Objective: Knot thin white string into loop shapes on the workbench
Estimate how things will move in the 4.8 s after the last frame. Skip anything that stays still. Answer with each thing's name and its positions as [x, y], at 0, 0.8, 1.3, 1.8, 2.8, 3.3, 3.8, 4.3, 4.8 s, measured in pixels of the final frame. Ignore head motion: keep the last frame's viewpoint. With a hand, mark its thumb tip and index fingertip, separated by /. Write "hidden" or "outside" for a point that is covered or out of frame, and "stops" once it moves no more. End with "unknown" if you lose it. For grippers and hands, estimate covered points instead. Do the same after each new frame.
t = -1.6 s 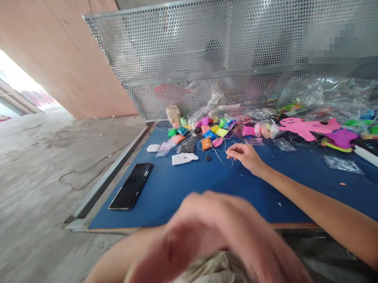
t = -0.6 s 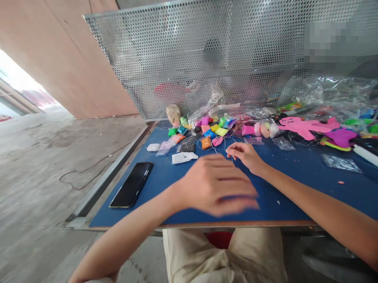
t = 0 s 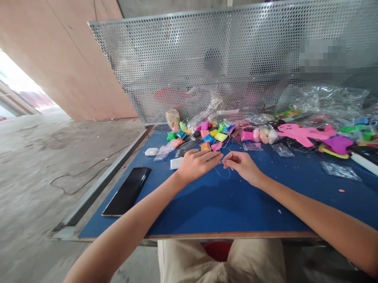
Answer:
thin white string: [223, 163] [223, 162] [223, 156] [226, 154] [221, 157] [223, 154] [222, 155] stops
left hand: [217, 163]/[223, 159] [220, 160]/[222, 160] [216, 156]/[214, 155] [224, 161]/[221, 158] [218, 163]/[219, 159] [219, 158]/[216, 154] [219, 159]/[219, 156] [218, 162]/[216, 165] [219, 166]/[219, 165]
right hand: [224, 161]/[224, 163] [225, 161]/[227, 165] [228, 154]/[228, 157] [229, 152]/[229, 156] [225, 158]/[224, 160] [229, 152]/[228, 155] [225, 157]/[225, 158] stops

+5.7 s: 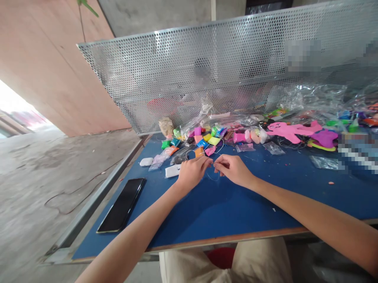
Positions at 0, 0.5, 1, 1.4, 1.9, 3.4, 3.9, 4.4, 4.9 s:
left hand: [209, 162]/[210, 165] [211, 165]/[212, 165] [212, 166]/[205, 163] [212, 166]/[206, 165] [209, 167]/[210, 165] [211, 167]/[212, 158] [210, 166]/[213, 159] [209, 167]/[213, 161] [210, 165]/[211, 162]

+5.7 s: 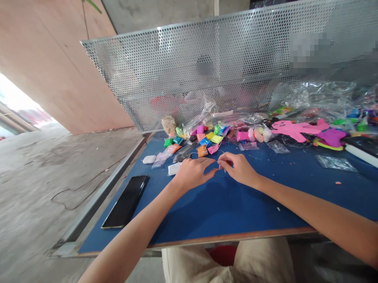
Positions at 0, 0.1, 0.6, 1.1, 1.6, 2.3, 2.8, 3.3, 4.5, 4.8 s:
left hand: [216, 170]/[215, 162] [214, 168]/[213, 164] [211, 162]/[210, 154] [212, 162]/[213, 162] [213, 161]/[209, 154] [214, 167]/[216, 162] [214, 164]/[212, 162] [215, 163]/[214, 163] [220, 172]/[222, 164] [216, 163]/[215, 160]

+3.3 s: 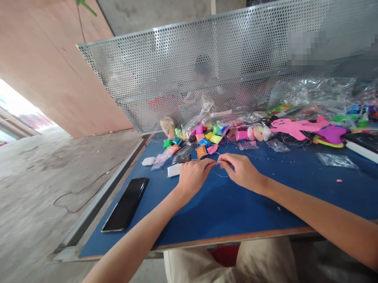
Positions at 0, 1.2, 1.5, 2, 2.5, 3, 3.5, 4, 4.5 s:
thin white string: [218, 164] [218, 163] [216, 161] [218, 156] [218, 158] [215, 156] [214, 157] [215, 157] [215, 161]
left hand: [214, 164]/[213, 163] [219, 173]/[221, 165] [214, 164]/[214, 160] [218, 164]/[216, 165] [215, 160]/[217, 162] [211, 159]/[213, 156] [210, 157]/[213, 158] [211, 156]/[214, 159] [209, 163]/[213, 162]
right hand: [222, 162]/[219, 165] [220, 164]/[219, 164] [220, 163]/[218, 163] [225, 153]/[224, 155] [222, 154]/[222, 156] [218, 157]/[215, 154] [218, 157]/[215, 155] [219, 160]/[217, 160] [217, 161]/[215, 160]

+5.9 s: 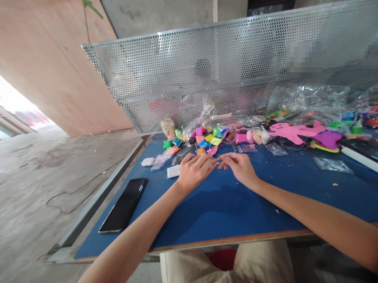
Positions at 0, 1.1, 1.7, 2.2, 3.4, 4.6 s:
left hand: [215, 165]/[216, 162] [221, 173]/[209, 166] [223, 173]/[208, 168] [218, 171]/[209, 167] [216, 174]/[216, 171] [214, 162]/[212, 165]
right hand: [222, 156]/[219, 161] [219, 162]/[217, 165] [217, 165]/[216, 170] [217, 166]/[215, 169] [218, 167]/[218, 172] [220, 165]/[220, 168]

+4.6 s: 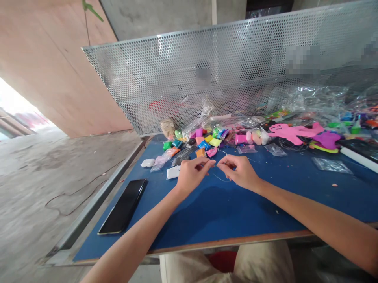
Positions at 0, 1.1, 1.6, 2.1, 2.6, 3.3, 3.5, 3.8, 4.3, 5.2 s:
left hand: [213, 163]/[212, 166] [213, 168]/[215, 164] [215, 168]/[216, 165] [214, 165]/[218, 165] [219, 174]/[215, 172] [212, 165]/[212, 164] [212, 166]/[214, 162] [216, 167]/[217, 161] [212, 167]/[217, 166] [215, 172]/[214, 173]

